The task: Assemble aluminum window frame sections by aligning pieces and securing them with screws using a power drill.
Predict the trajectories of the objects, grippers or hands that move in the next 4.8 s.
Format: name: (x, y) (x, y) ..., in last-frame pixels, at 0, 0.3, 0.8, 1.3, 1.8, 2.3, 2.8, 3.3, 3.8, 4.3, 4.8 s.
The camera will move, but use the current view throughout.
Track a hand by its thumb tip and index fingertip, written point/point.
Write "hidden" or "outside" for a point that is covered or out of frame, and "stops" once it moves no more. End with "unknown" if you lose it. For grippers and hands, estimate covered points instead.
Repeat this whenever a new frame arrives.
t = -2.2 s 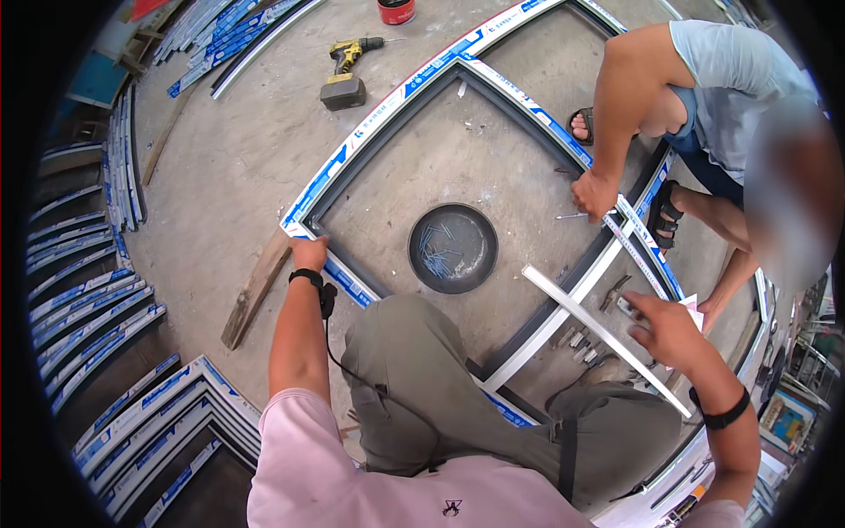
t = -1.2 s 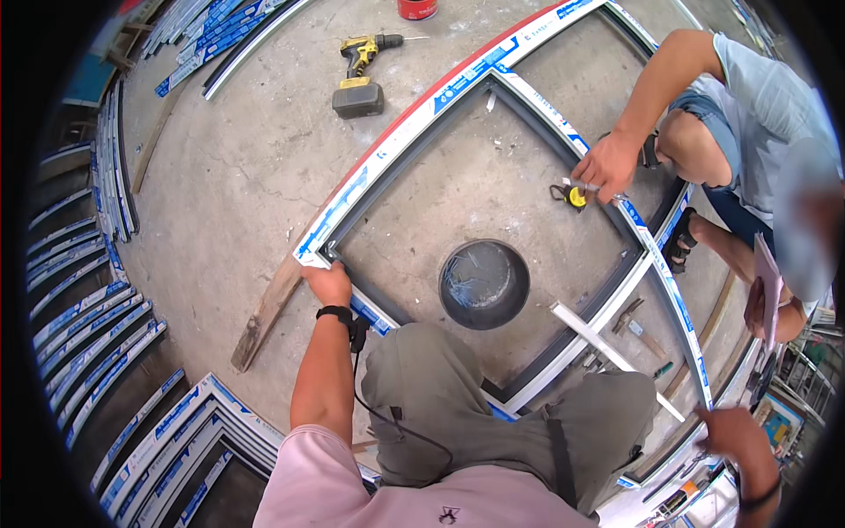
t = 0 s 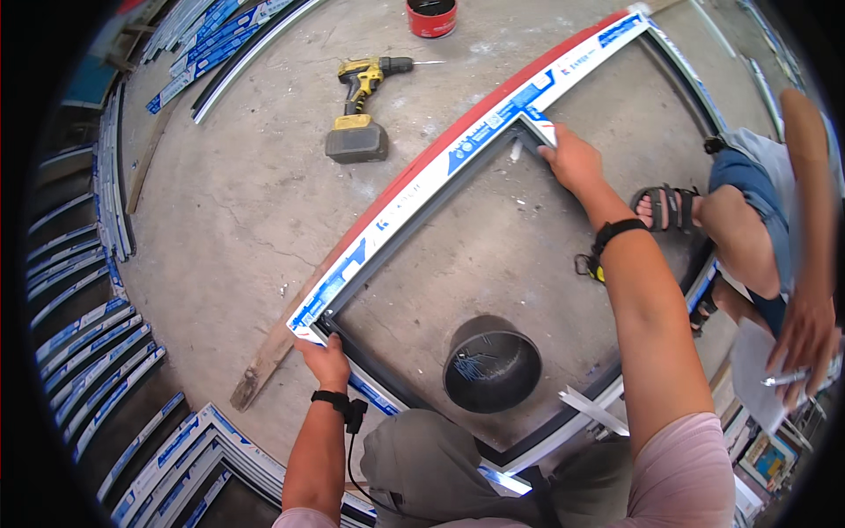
red tin can of screws: (432, 16) (432, 16) (432, 16) (432, 16) (432, 16) (432, 16) (432, 16) (432, 16) (431, 16) (428, 120) (534, 285)
left hand: (333, 336)/(306, 331) (331, 338)/(305, 333) (332, 334)/(305, 327) (302, 250)/(266, 224) (403, 249)/(401, 215) unknown
right hand: (543, 151)/(560, 134) (547, 145)/(561, 132) (549, 146)/(563, 134) (550, 150)/(565, 139) (545, 144)/(560, 133) (547, 144)/(561, 133) (546, 153)/(560, 142) (544, 166)/(554, 151) (544, 170)/(552, 150) (538, 144)/(551, 133) (545, 145)/(557, 134)

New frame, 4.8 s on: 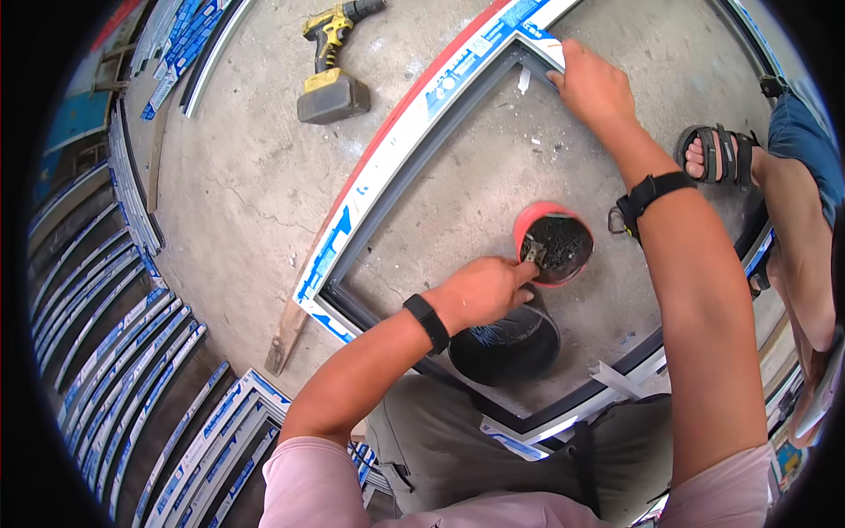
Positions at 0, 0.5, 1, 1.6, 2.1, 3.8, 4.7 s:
long white aluminum strip: (621, 383) (621, 383) (621, 383) (621, 383) (678, 409) (722, 479) (683, 401)
left hand: (523, 294)/(527, 268) (366, 227)/(338, 201) (363, 214)/(336, 192) (553, 274)/(566, 228) (580, 356)/(595, 342) (698, 391)/(703, 367) (739, 251)/(726, 256)
right hand: (557, 71)/(570, 56) (554, 74)/(570, 58) (636, 392)/(640, 358) (644, 433)/(654, 425) (679, 398)/(672, 395) (777, 449)/(780, 454) (684, 427)/(698, 414)

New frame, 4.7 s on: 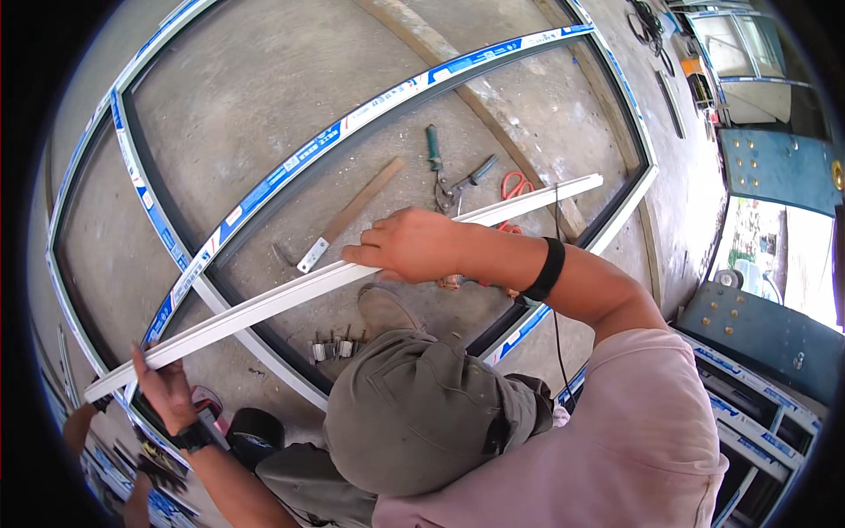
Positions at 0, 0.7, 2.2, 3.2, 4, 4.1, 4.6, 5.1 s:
long white aluminum strip: (346, 271) (350, 267) (342, 164) (355, 179) (349, 182) (350, 183) (347, 179) (357, 164)
left hand: (133, 346)/(144, 343) (117, 380)/(123, 371) (232, 285)/(233, 285) (217, 295)/(224, 300) (217, 300)/(228, 299) (217, 300)/(229, 298) (217, 297)/(225, 300) (250, 280)/(258, 286)
right hand: (386, 268)/(359, 249) (586, 166)/(591, 179) (467, 74)/(468, 75) (466, 81)/(468, 78) (466, 80)/(470, 81) (467, 80)/(471, 81) (470, 78)/(473, 78) (481, 69)/(478, 74)

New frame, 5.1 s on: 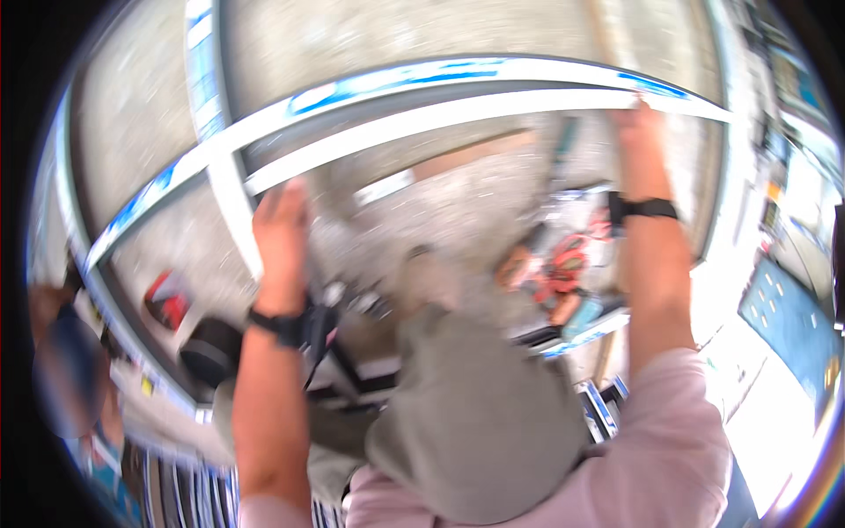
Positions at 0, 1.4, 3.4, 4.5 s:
long white aluminum strip: (475, 107) (485, 104) (492, 90) (421, 95)
left hand: (287, 184)/(293, 194) (262, 140)/(272, 132) (263, 154)/(272, 151) (322, 135)/(291, 89)
right hand: (635, 89)/(626, 91) (623, 102)/(610, 99) (594, 102)/(609, 95) (570, 76)/(591, 42)

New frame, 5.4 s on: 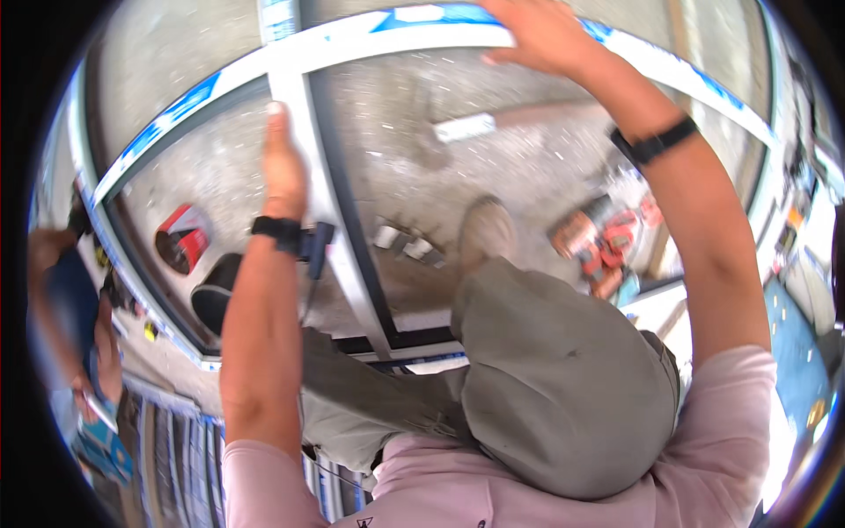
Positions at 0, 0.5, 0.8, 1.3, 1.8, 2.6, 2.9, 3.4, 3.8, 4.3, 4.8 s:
long white aluminum strip: (482, 38) (507, 48) stops
orange cordless drill: (588, 238) (582, 224) (605, 232) (576, 273) (495, 304) (541, 324) (547, 313) (540, 297) (526, 307) (528, 305) (475, 342)
left hand: (279, 106)/(298, 103) (290, 96)/(297, 101) (344, 161)/(317, 132) (221, 260)/(222, 257) (249, 267)/(246, 264) (186, 218)/(190, 208) (182, 215)/(184, 206) (191, 220)/(191, 217) (189, 224)/(188, 219) (185, 223)/(187, 218) (197, 255)/(218, 234)
right hand: (501, 49)/(492, 8) (589, 235)/(610, 206) (590, 257)/(604, 232) (535, 332)/(553, 301) (452, 357)/(474, 334) (515, 370)/(527, 302) (519, 358)/(524, 300) (507, 345)/(526, 303) (503, 343)/(501, 298) (499, 353)/(505, 298) (469, 378)/(465, 293)

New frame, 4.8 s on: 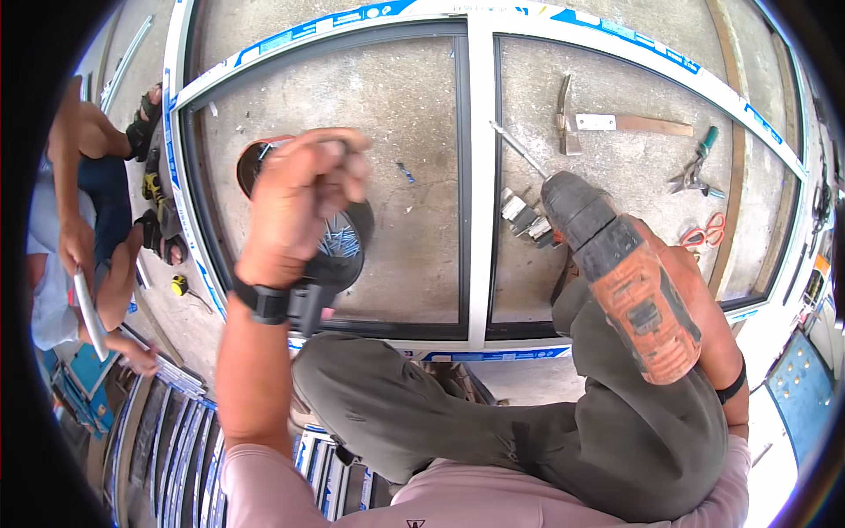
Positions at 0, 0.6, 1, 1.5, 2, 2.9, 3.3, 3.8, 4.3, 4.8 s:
orange cordless drill: (626, 285) (644, 305) (627, 317) (633, 312) (646, 296) (651, 310) (626, 211) (517, 189) (464, 183) (511, 206)
small dark screw: hidden (463, 149) (450, 134) (461, 131) (477, 120) (468, 129) (587, 29) (475, 44) (450, 34) (489, 59)
left hand: (336, 139)/(364, 133) (446, 139)/(454, 134) (425, 117)/(457, 121) (421, 110)/(466, 119) (442, 102)/(484, 108) (427, 113)/(476, 115) (629, 301)/(622, 219) (574, 222)/(556, 186) (511, 193)/(516, 158) (534, 210)/(549, 186)
right hand: (632, 312)/(631, 224) (632, 317)/(630, 236) (624, 325)/(621, 242) (627, 321)/(626, 236) (636, 313)/(633, 235) (642, 323)/(632, 243) (610, 277)/(670, 144) (618, 213)/(584, 99) (547, 47)/(532, 12) (544, 44)/(532, 8)

